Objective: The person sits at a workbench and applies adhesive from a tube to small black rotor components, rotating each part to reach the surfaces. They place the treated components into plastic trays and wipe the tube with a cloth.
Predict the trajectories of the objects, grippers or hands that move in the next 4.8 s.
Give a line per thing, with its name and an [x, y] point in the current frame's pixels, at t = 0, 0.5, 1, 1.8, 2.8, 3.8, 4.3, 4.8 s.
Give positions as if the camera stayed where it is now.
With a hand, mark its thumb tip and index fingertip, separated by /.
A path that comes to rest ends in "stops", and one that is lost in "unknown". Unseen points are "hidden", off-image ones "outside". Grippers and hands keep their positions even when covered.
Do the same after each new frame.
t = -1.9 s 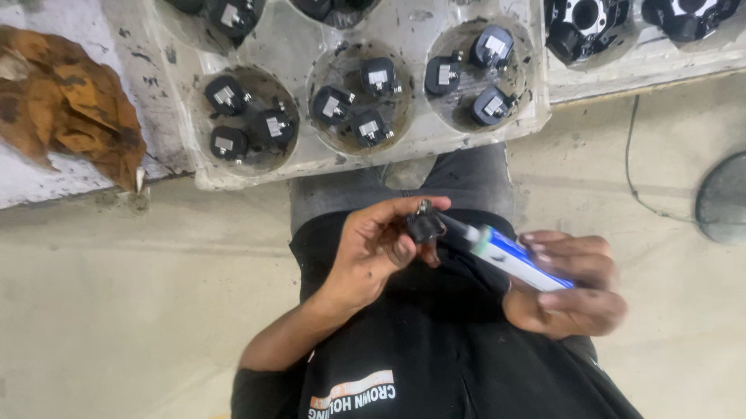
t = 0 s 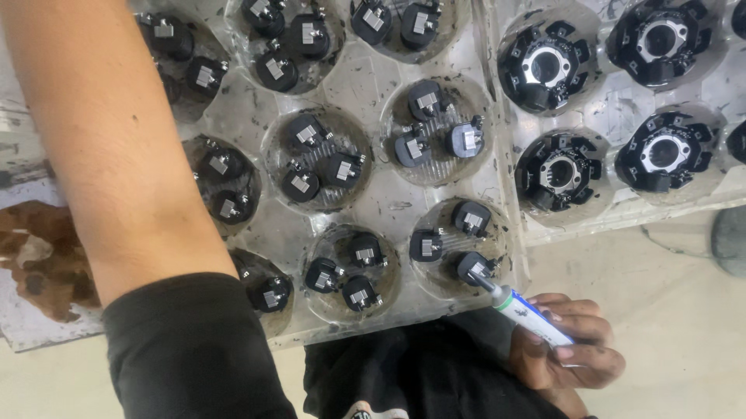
blue and white adhesive tube: [530, 319] [541, 331] [529, 347] [493, 402] [496, 406] stops
small black coil component: hidden hidden [293, 93] [371, 365] [407, 367] [409, 372] [411, 368] [411, 359]
right hand: [534, 331]/[572, 347] [545, 337]/[585, 359] [526, 352]/[570, 370] outside [492, 409]/outside outside outside outside

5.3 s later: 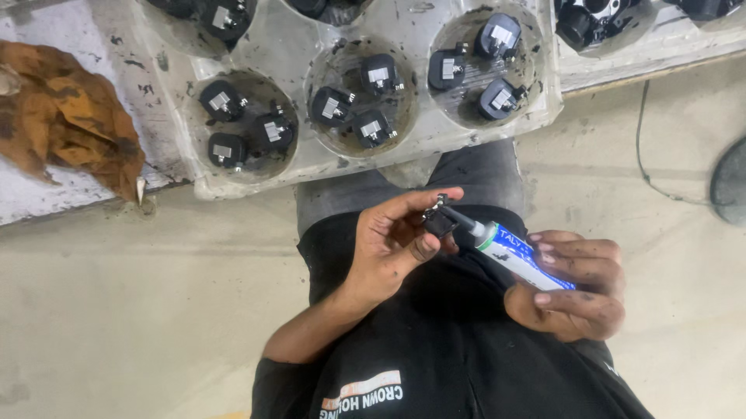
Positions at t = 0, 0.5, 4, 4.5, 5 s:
blue and white adhesive tube: [519, 257] [517, 258] [552, 209] [498, 246] [488, 259]
small black coil component: hidden hidden hidden [345, 210] [381, 224]
left hand: [435, 240]/[443, 197] [419, 238]/[436, 201] unknown
right hand: [529, 266]/[551, 288] [516, 275]/[547, 288] [568, 217]/[609, 233] [514, 300]/[540, 288] [485, 270]/[520, 282]

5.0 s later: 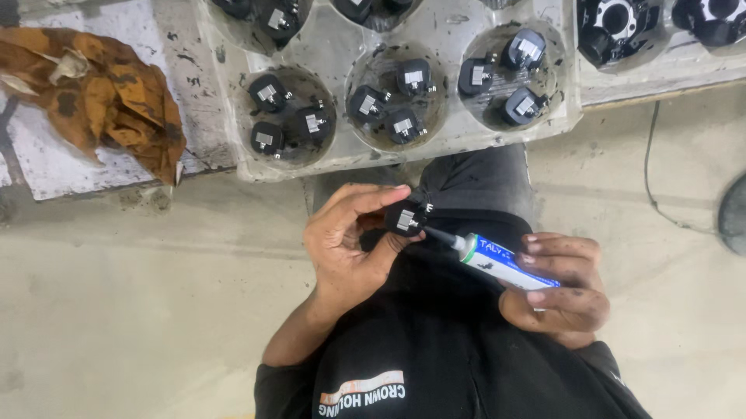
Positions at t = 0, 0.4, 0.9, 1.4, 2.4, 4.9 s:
blue and white adhesive tube: [504, 263] [504, 271] [512, 280] [512, 282] [527, 269] [563, 196]
small black coil component: [406, 219] [416, 224] [423, 227] [420, 225] [445, 236] hidden
left hand: [415, 224]/[405, 187] [426, 235]/[418, 191] [435, 242]/[428, 197] [435, 242]/[423, 193] [435, 256]/[448, 216] unknown
right hand: [500, 274]/[536, 286] [493, 293]/[518, 298] [501, 300]/[533, 309] [502, 308]/[535, 311] [540, 266]/[558, 295] [562, 198]/[596, 215]

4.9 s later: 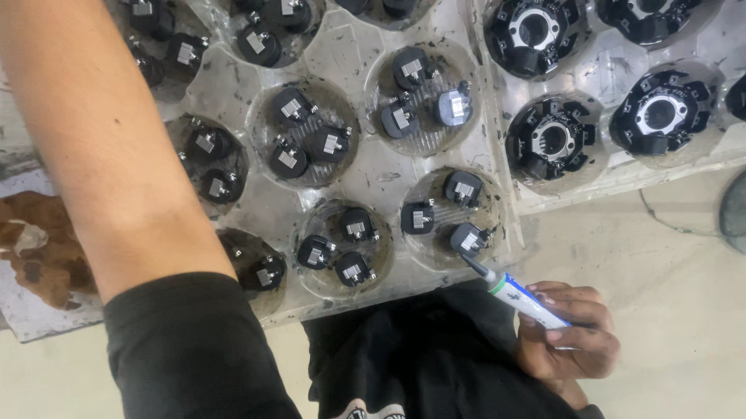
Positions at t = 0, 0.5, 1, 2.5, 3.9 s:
blue and white adhesive tube: [527, 304] [535, 324] [529, 331] [497, 407] [496, 410]
small black coil component: hidden hidden [232, 66] [397, 368] [411, 359]
right hand: [527, 305]/[560, 328] [543, 334]/[575, 350] [532, 343]/[562, 352] [496, 417]/outside outside

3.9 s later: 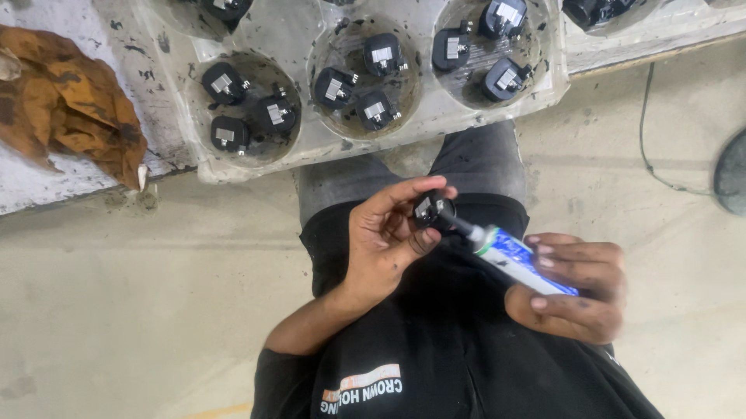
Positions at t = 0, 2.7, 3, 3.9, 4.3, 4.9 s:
blue and white adhesive tube: [519, 262] [574, 185] [575, 181] [601, 197] [549, 212] [534, 253]
black spoked stator ring with metal hub: hidden hidden hidden hidden [369, 88] [435, 170]
left hand: [441, 233]/[437, 184] outside outside unknown
right hand: [520, 277]/[542, 290] [572, 189]/[600, 210] [572, 186]/[599, 207] [606, 205]/[630, 224] [547, 222]/[591, 238] [541, 254]/[567, 274]

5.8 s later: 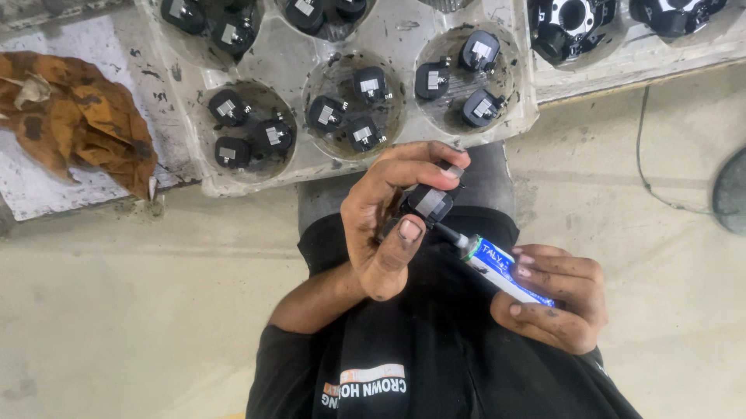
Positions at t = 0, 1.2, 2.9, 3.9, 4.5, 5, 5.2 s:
blue and white adhesive tube: [504, 271] [513, 274] [577, 189] [600, 189] [541, 231] [519, 268] [515, 273]
black spoked stator ring with metal hub: hidden hidden hidden outside [390, 165] [426, 209] [424, 216]
left hand: [414, 223]/[443, 184] [358, 201]/[408, 165] unknown
right hand: [492, 280]/[524, 297] [513, 296]/[535, 305] [567, 194]/[605, 210] [598, 190]/[630, 209] [539, 235]/[588, 252] [507, 280]/[542, 295] [503, 289]/[540, 305]

